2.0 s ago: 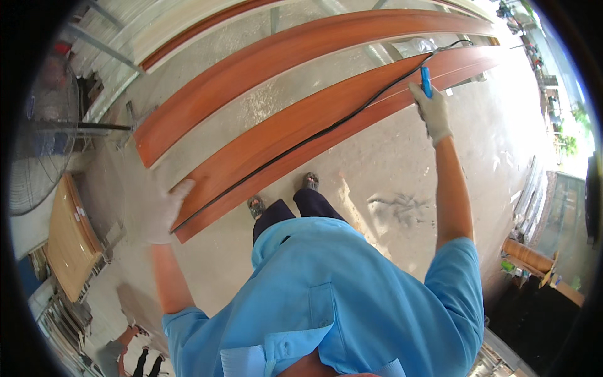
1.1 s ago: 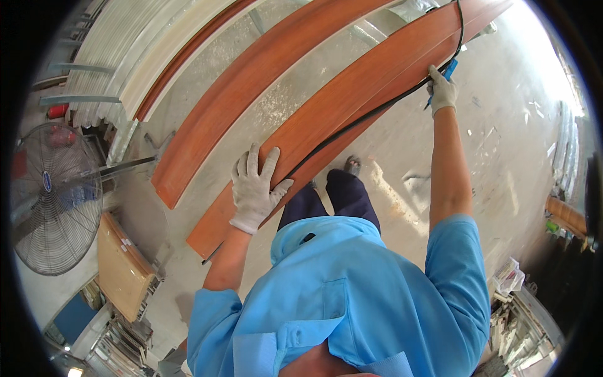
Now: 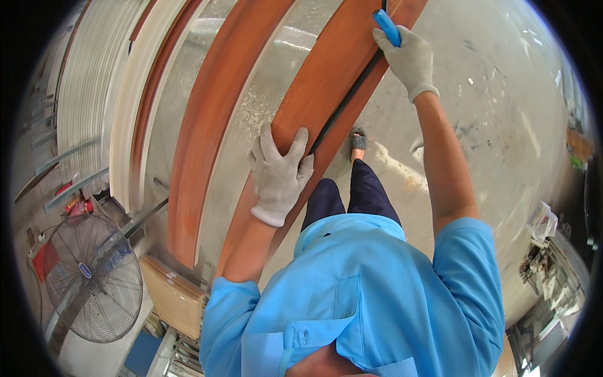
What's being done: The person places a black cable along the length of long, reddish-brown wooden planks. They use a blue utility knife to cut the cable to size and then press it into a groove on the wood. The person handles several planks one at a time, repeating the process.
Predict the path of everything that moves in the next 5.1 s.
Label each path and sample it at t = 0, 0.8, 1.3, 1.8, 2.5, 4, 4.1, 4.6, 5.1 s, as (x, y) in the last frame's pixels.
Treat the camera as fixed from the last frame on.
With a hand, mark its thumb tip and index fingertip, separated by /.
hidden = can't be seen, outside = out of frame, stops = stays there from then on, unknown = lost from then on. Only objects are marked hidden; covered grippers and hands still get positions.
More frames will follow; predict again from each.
blue utility knife: (388, 28) (439, 16) outside outside outside outside hidden outside hidden
long black cable: (347, 99) (385, 35) (393, 26) (395, 25) outside outside outside outside hidden
left hand: (308, 156)/(304, 130) (351, 71)/(350, 43) (348, 77)/(348, 49) (359, 67)/(358, 40) outside outside outside outside outside
right hand: (374, 31)/(388, 42) outside outside outside outside outside outside outside unknown

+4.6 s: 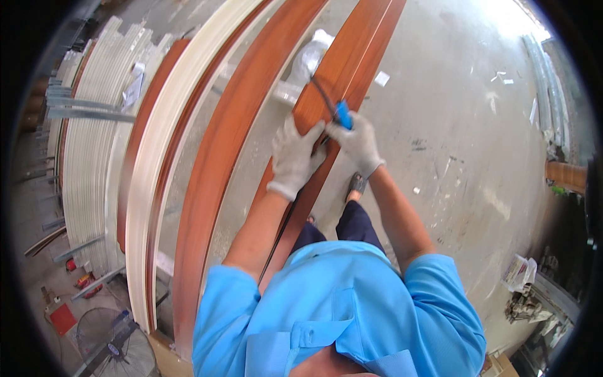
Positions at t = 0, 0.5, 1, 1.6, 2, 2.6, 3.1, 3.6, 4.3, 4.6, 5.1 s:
blue utility knife: (344, 116) (427, 6) (421, 27) (417, 29) (399, 13) (405, 24) (402, 26) (414, 6) outside outside (340, 3)
long black cable: (322, 138) (360, 65) (366, 81) (366, 84) (360, 85) (367, 72) (375, 53) (385, 21) (369, 20) (361, 35) (363, 26)
left hand: (320, 147)/(320, 121) (312, 156)/(313, 132) (312, 161)/(315, 135) (316, 163)/(319, 137) (316, 165)/(317, 140) (331, 129)/(334, 104) (353, 81)/(355, 59) (362, 53)/(362, 36) (360, 61)/(360, 44) (359, 65)/(360, 46) (363, 62)/(363, 44)
right hand: (326, 126)/(335, 125) outside (402, 13)/(406, 18) (399, 15)/(405, 21) (386, 17)/(395, 21) (387, 17)/(392, 20) (384, 24)/(390, 26) outside outside outside (365, 5)/(349, 9)

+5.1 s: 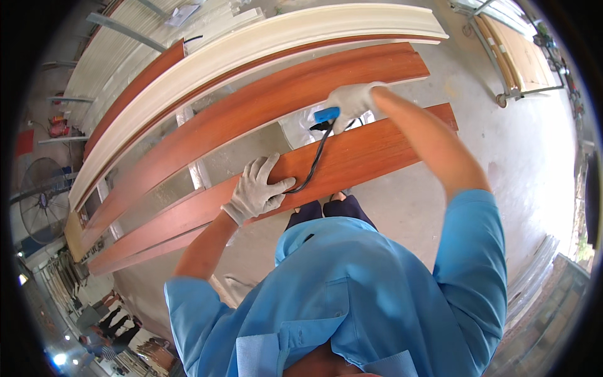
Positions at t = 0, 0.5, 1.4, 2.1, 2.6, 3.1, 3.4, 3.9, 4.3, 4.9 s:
blue utility knife: (327, 115) (514, 109) (490, 157) (469, 151) (466, 134) (461, 138) (461, 137) (456, 134) (466, 145) (443, 132)
long black cable: (316, 160) (399, 145) (416, 141) (416, 149) (372, 158) (369, 160) (380, 156) (411, 145) (419, 145) (408, 140)
left hand: (278, 194)/(292, 180) (282, 192)/(290, 178) (469, 125)/(462, 129) (468, 130)/(460, 132) (293, 194)/(293, 156) (275, 194)/(281, 169) (306, 182)/(314, 158) (375, 155)/(390, 134) (379, 151)/(394, 133) (380, 150)/(394, 133)
right hand: (345, 139)/(333, 126) (504, 119)/(504, 109) (490, 135)/(481, 134) (478, 132)/(473, 128) (460, 119)/(462, 125) (458, 120)/(461, 126) (456, 119)/(459, 125) (453, 120)/(455, 126) (464, 128)/(462, 133) (443, 117)/(444, 122)

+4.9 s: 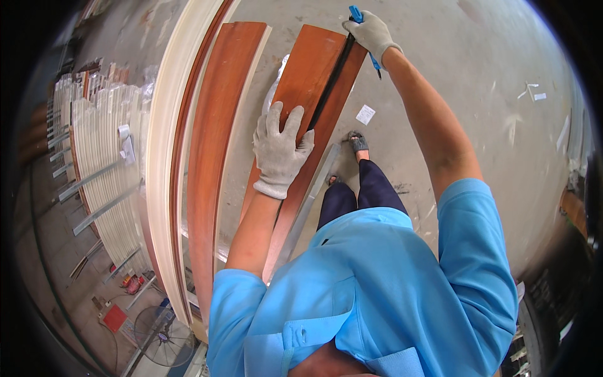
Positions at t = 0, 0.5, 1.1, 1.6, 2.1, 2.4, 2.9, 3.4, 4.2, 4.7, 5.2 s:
blue utility knife: (363, 33) (359, 31) (356, 1) (412, 31) (420, 119) (375, 58) (332, 144) (275, 257) (263, 271) (250, 294) (237, 328)
long black cable: (330, 87) (329, 79) (311, 116) (334, 72) (332, 77) (326, 130) stops
left hand: (307, 133)/(298, 109) (320, 95)/(316, 65) (337, 53)/(330, 31) (327, 104)/(314, 74) (320, 113)/(297, 80) (263, 165)/(255, 149) (255, 187)/(260, 175) (243, 255)/(237, 251) (230, 289)/(226, 290) (253, 313)/(251, 305) (243, 309)/(244, 302)
right hand: (343, 22)/(354, 23) (341, 23)/(350, 22) (347, 4)/(356, 1) (383, 16)/(393, 24) (408, 97)/(408, 88) (363, 44)/(369, 38) (316, 140)/(327, 132) (281, 262)/(267, 252) (268, 271)/(259, 269) (254, 294)/(247, 292) (238, 327)/(234, 326)

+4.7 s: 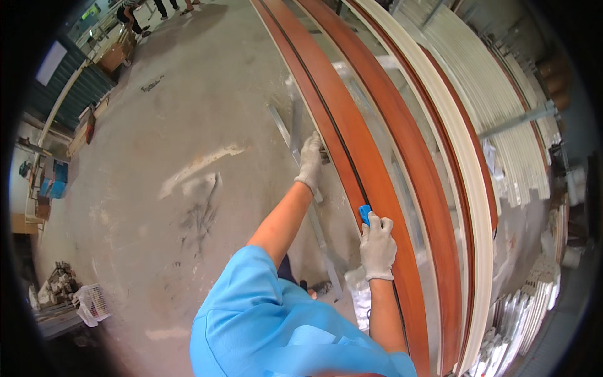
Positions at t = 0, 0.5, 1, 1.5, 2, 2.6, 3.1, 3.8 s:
blue utility knife: (366, 215) (307, 67) (335, 139) (395, 317) (398, 358) outside outside outside
left hand: (313, 131)/(320, 135) (338, 137)/(337, 138) (309, 126)/(306, 120) (422, 298)/(421, 286) (417, 321)/(416, 308) (421, 362)/(420, 347) outside outside
right hand: (364, 225)/(372, 215) (309, 74)/(316, 70) (338, 153)/(344, 149) (390, 330)/(396, 322) (392, 366)/(401, 362) outside outside outside

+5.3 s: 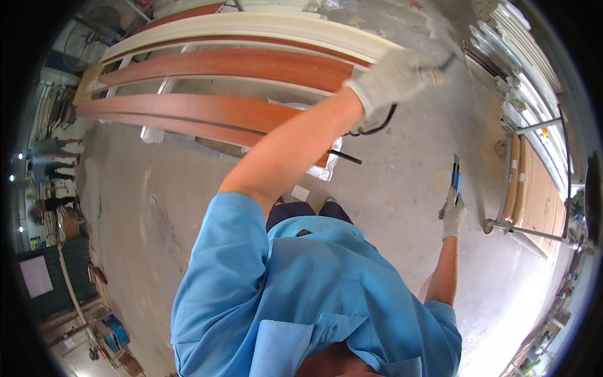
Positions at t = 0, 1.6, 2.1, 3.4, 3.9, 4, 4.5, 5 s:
blue utility knife: (455, 179) (449, 132) (387, 89) (360, 74) (354, 70) (354, 70) (390, 98) (400, 100)
black cable length: (386, 121) (186, 94) (214, 101) (238, 110) (237, 109) (237, 109) (225, 101) (142, 73)
long reddish-brown wooden plank: (193, 64) (193, 64) (200, 65) (240, 79) (236, 79) (235, 80) (182, 66) (183, 70)
left hand: (443, 84)/(434, 78) (170, 86)/(176, 85) (188, 82)/(187, 82) (179, 93)/(190, 89) (179, 92)/(190, 88) (178, 93)/(190, 89) (193, 82)/(198, 81) (104, 67)/(117, 65)
right hand: (452, 188)/(447, 198) (431, 120)/(434, 124) (371, 87)/(385, 93) (341, 85)/(357, 86) (341, 86)/(352, 84) (341, 86)/(352, 83) (381, 93)/(389, 87) (385, 94)/(395, 95)

